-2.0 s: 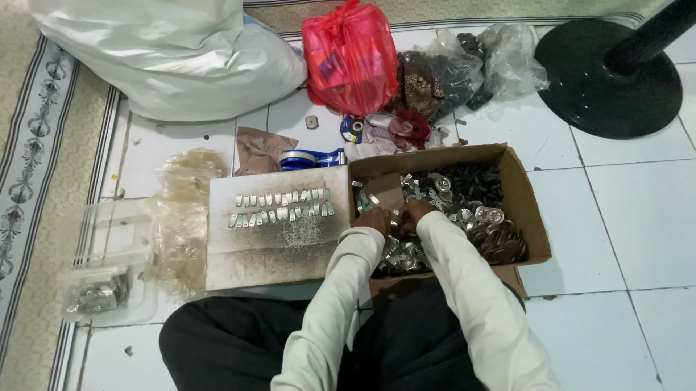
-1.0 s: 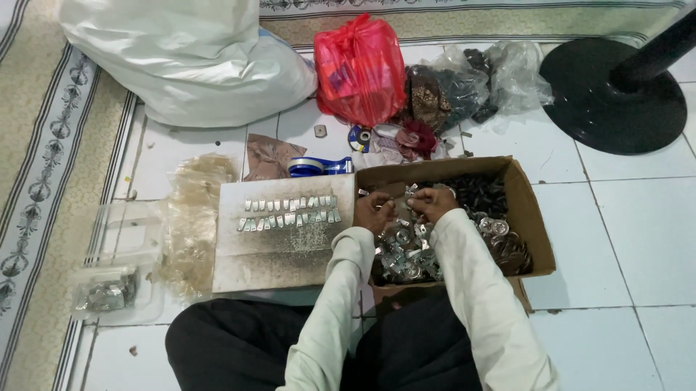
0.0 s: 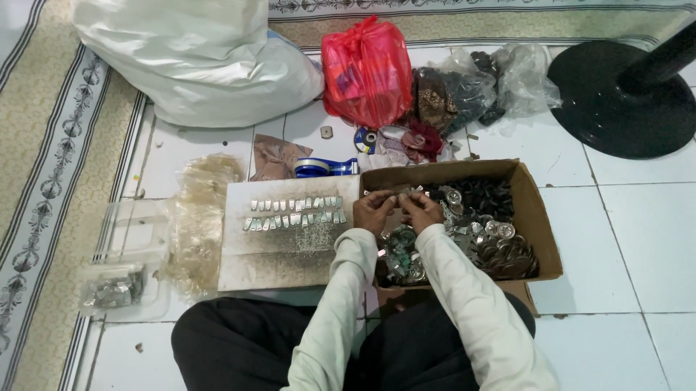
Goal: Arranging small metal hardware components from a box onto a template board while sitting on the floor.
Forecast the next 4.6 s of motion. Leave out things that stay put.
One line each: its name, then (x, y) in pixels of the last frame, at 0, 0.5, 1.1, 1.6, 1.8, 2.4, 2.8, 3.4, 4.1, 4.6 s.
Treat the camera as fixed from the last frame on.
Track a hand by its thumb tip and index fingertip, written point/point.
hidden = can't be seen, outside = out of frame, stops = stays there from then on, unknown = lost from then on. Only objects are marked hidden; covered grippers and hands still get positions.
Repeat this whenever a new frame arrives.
small silver metal plate: (394, 198) (394, 200) (359, 211) (258, 234) (247, 236) (252, 237) stops
small silver metal plate: (406, 195) (405, 196) (371, 215) (294, 228) (295, 225) (257, 238) stops
left hand: (397, 197)/(394, 191) (395, 198)/(393, 192) (361, 208)/(359, 202) (259, 234)/(260, 231) (243, 240)/(244, 236) (246, 238)/(247, 238) (251, 243)/(250, 241) stops
right hand: (397, 195)/(402, 196) (401, 203)/(407, 191) (372, 215)/(376, 213) (291, 233)/(300, 232) (292, 226)/(302, 228) (256, 243)/(258, 243) (270, 241)/(272, 245) (261, 244)/(270, 233) (286, 227)/(291, 219) (287, 225)/(289, 218)

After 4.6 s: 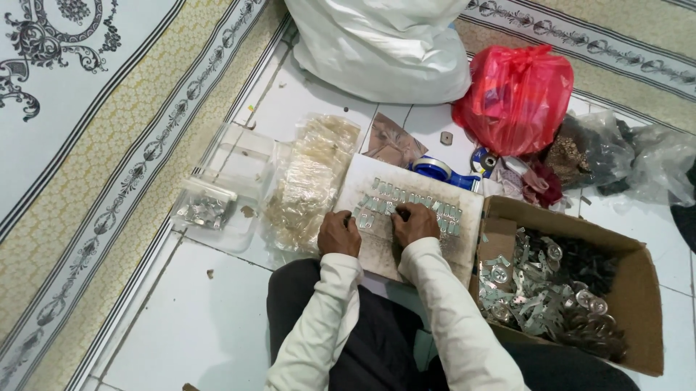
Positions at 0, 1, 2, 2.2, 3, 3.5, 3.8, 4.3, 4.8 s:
small silver metal plate: hidden hidden hidden hidden hidden hidden hidden (506, 245) (481, 248)
left hand: (353, 221)/(349, 216) (364, 227)/(354, 215) (361, 221)/(359, 214) (413, 233)/(416, 228) (469, 251)/(461, 254) (477, 250)/(470, 256) (485, 251)/(481, 250) (509, 246)/(505, 244) (482, 254)/(473, 246)
right hand: (395, 217)/(398, 210) (383, 232)/(388, 221) (399, 234)/(399, 223) (477, 246)/(475, 235) (471, 266)/(469, 261) (480, 282)/(479, 283) (470, 285)/(473, 277) (501, 260)/(500, 257) (494, 254)/(494, 253)

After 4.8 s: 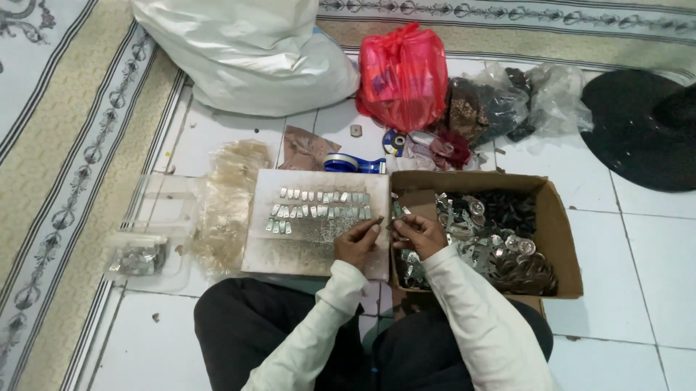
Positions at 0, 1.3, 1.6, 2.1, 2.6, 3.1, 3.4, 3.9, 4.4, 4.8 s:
small silver metal plate: (380, 220) (294, 226) stops
small silver metal plate: (393, 225) (299, 225) stops
left hand: (380, 226)/(376, 221) (295, 233)/(291, 228) (296, 233)/(291, 229) (312, 232)/(310, 225) (408, 233)/(407, 235) (405, 233)/(402, 240) (408, 231)/(408, 231) (420, 221)/(421, 215) (421, 215)/(419, 207) (421, 215)/(421, 208)
right hand: (395, 223)/(398, 222) (317, 223)/(316, 221) (313, 229)/(316, 222) (344, 226)/(347, 221) (425, 240)/(426, 240) (420, 248)/(423, 242) (417, 242)/(414, 231) (421, 226)/(431, 217) (431, 217)/(431, 212) (426, 216)/(428, 215)

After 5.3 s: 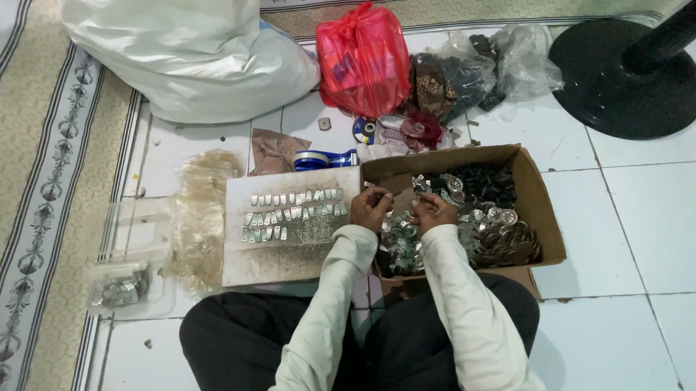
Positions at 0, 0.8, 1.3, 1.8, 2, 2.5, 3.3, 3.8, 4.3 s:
small silver metal plate: (387, 195) (332, 229) (300, 227) stops
small silver metal plate: (419, 195) (349, 222) (312, 225) (305, 225) stops
small silver metal plate: hidden hidden hidden hidden hidden hidden hidden (413, 178) (428, 180)
left hand: (391, 196)/(390, 193) (335, 231)/(334, 229) (296, 233)/(294, 235) (290, 233)/(283, 234) (293, 236)/(286, 230) (306, 236)/(303, 232) (399, 214)/(389, 213) (398, 203)/(400, 204) (399, 208)/(400, 204)
right hand: (413, 202)/(417, 196) (346, 223)/(345, 216) (307, 234)/(304, 221) (305, 234)/(300, 218) (305, 235)/(298, 221) (326, 219)/(321, 210) (392, 196)/(390, 186) (417, 179)/(416, 173) (431, 184)/(431, 180)

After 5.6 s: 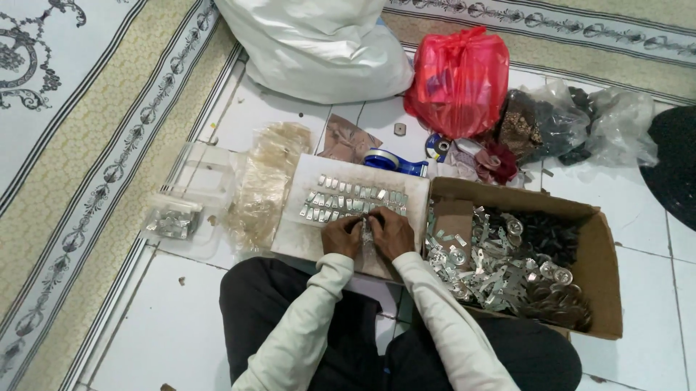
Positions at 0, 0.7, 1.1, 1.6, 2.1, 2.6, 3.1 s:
left hand: (364, 223)/(361, 217) (360, 230)/(358, 227) (363, 232)/(364, 228) (367, 232)/(368, 227) (367, 237)/(369, 233) (367, 240)/(369, 231) (364, 239)/(371, 226)
right hand: (371, 218)/(369, 214) (381, 229)/(382, 224) (376, 234)/(370, 219) (376, 233)/(377, 218) (374, 235)/(376, 220) (374, 234)/(373, 220) (428, 212)/(431, 202)

